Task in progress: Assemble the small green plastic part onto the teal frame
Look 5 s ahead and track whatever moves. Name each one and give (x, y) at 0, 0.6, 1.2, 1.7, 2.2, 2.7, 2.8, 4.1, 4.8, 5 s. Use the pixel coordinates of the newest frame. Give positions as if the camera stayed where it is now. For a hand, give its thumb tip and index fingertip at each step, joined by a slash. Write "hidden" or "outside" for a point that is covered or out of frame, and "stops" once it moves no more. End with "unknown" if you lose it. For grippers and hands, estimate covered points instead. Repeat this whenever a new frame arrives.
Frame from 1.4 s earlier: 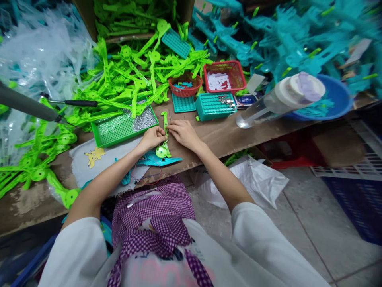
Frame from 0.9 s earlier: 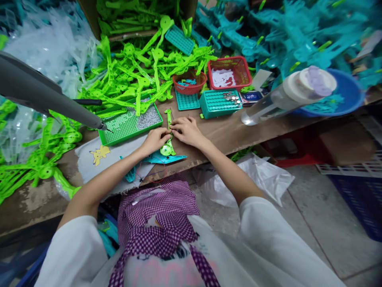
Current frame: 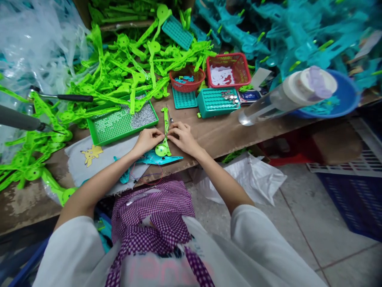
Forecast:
left hand: (164, 137)/(164, 138) (165, 138)/(162, 141) (165, 138)/(163, 141) (164, 138)/(164, 140) (165, 138)/(163, 140) (164, 147)/(167, 147) (161, 154)/(166, 153) (165, 139)/(165, 135) (166, 135)/(165, 136) (166, 135)/(165, 135)
right hand: (168, 136)/(167, 136) (167, 135)/(167, 136) (167, 137)/(167, 133) (173, 130)/(168, 128) (170, 137)/(162, 134) (166, 138)/(162, 134) (167, 138)/(162, 134) (168, 136)/(167, 136) (167, 132)/(165, 130) (168, 131)/(165, 132)

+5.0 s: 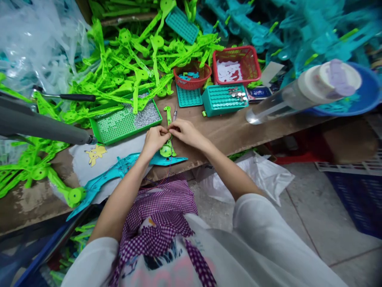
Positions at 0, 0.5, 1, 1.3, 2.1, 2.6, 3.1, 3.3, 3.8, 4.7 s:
left hand: (170, 135)/(169, 135) (171, 143)/(171, 135) (172, 143)/(172, 136) (172, 143)/(171, 135) (172, 143)/(171, 135) (172, 142)/(172, 135) (172, 142)/(171, 135) (171, 142)/(170, 134) (171, 142)/(169, 133) (160, 168)/(162, 165)
right hand: (172, 131)/(169, 132) (171, 135)/(170, 131) (172, 137)/(171, 131) (172, 138)/(170, 132) (170, 137)/(171, 131) (169, 138)/(170, 131) (169, 138)/(170, 131) (177, 132)/(180, 128) (180, 135)/(171, 131) (171, 143)/(166, 140)

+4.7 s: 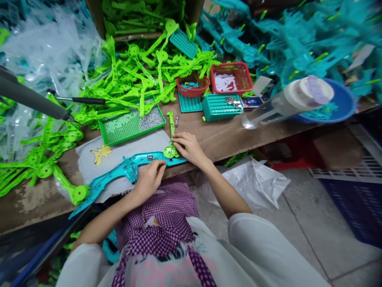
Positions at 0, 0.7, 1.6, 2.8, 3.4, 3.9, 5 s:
left hand: (163, 167)/(165, 164) (151, 167)/(155, 160) (151, 168)/(158, 160) (146, 155)/(155, 157) (147, 155)/(154, 159) (147, 154)/(156, 154) (164, 157)/(163, 157)
right hand: (174, 144)/(169, 141) (172, 146)/(170, 143) (169, 147)/(168, 143) (158, 160)/(158, 162) (158, 158)/(159, 158) (183, 151)/(178, 147) (178, 149)/(170, 144)

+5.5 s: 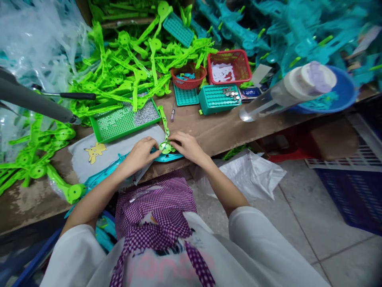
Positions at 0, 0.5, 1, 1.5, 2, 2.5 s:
left hand: (160, 151)/(160, 150) (164, 144)/(164, 140) (163, 145)/(163, 133) (163, 145)/(164, 130) (163, 144)/(168, 131) (163, 145)/(168, 131)
right hand: (171, 143)/(166, 141) (171, 142)/(163, 141) (176, 141)/(165, 140) stops

